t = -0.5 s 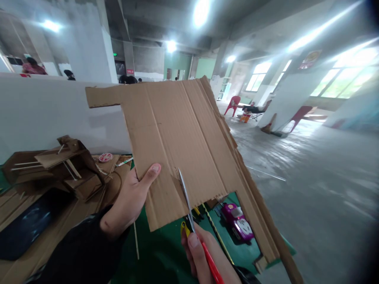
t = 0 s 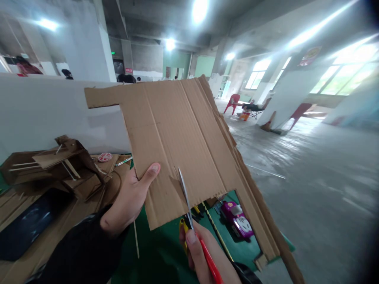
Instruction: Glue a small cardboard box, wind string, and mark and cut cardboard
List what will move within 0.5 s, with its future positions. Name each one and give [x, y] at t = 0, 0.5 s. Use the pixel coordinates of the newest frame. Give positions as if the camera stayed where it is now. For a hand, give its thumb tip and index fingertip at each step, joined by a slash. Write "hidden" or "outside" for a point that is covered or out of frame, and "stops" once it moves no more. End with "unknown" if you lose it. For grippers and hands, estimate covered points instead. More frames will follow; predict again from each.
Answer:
right hand: [186, 226]/[180, 244] [183, 225]/[173, 221]

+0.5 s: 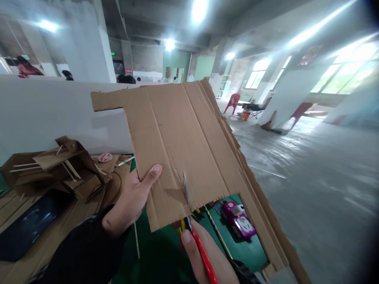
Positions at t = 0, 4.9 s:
large notched cardboard sheet: [184, 147] [156, 149]
scissors with red and yellow handles: [189, 223] [180, 229]
left hand: [160, 165]/[159, 157] [131, 186]/[129, 176]
right hand: [184, 227]/[174, 222] [172, 232]/[175, 236]

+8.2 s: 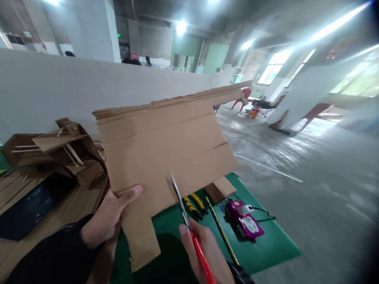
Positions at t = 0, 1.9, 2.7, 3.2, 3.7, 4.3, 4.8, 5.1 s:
left hand: [143, 186]/[141, 177] [145, 188]/[143, 177] [140, 180]/[140, 174] [142, 182]/[142, 175] [138, 178]/[138, 174] stops

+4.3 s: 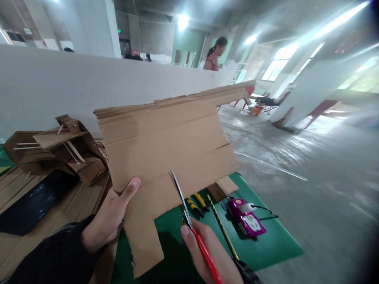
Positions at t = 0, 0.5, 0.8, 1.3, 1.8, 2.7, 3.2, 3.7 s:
large notched cardboard sheet: [166, 152] [166, 150] [166, 150] [166, 150] [166, 150] [142, 124] [172, 155] [184, 153]
scissors with red and yellow handles: [188, 220] [189, 218] [189, 220] [189, 218] [189, 217] [189, 239] [298, 205] [266, 207]
left hand: [140, 177]/[140, 171] [139, 178]/[140, 172] [139, 178]/[141, 172] [140, 178]/[141, 172] [139, 179]/[141, 173] [117, 159]/[116, 156] [121, 167]/[121, 168] [123, 162]/[136, 163]
right hand: [180, 227]/[187, 244] [177, 228]/[189, 242] [179, 228]/[188, 242] [179, 225]/[189, 240] [178, 223]/[191, 239] [181, 243]/[181, 260] [277, 192]/[255, 196] [234, 197]/[231, 194]

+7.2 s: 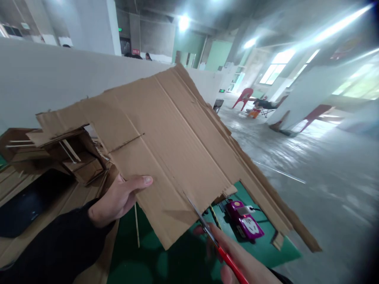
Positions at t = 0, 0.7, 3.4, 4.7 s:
scissors with red and yellow handles: [210, 234] [206, 236] [202, 230] [197, 223]
right hand: [216, 273]/[201, 226] [211, 261]/[190, 228] [187, 240]/[206, 250] [184, 231]/[191, 240]

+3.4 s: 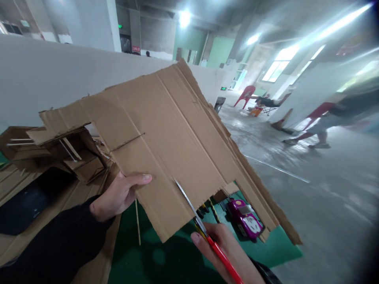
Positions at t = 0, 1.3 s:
scissors with red and yellow handles: [204, 229] [199, 222]
right hand: [188, 238]/[207, 249] [185, 230]/[192, 239]

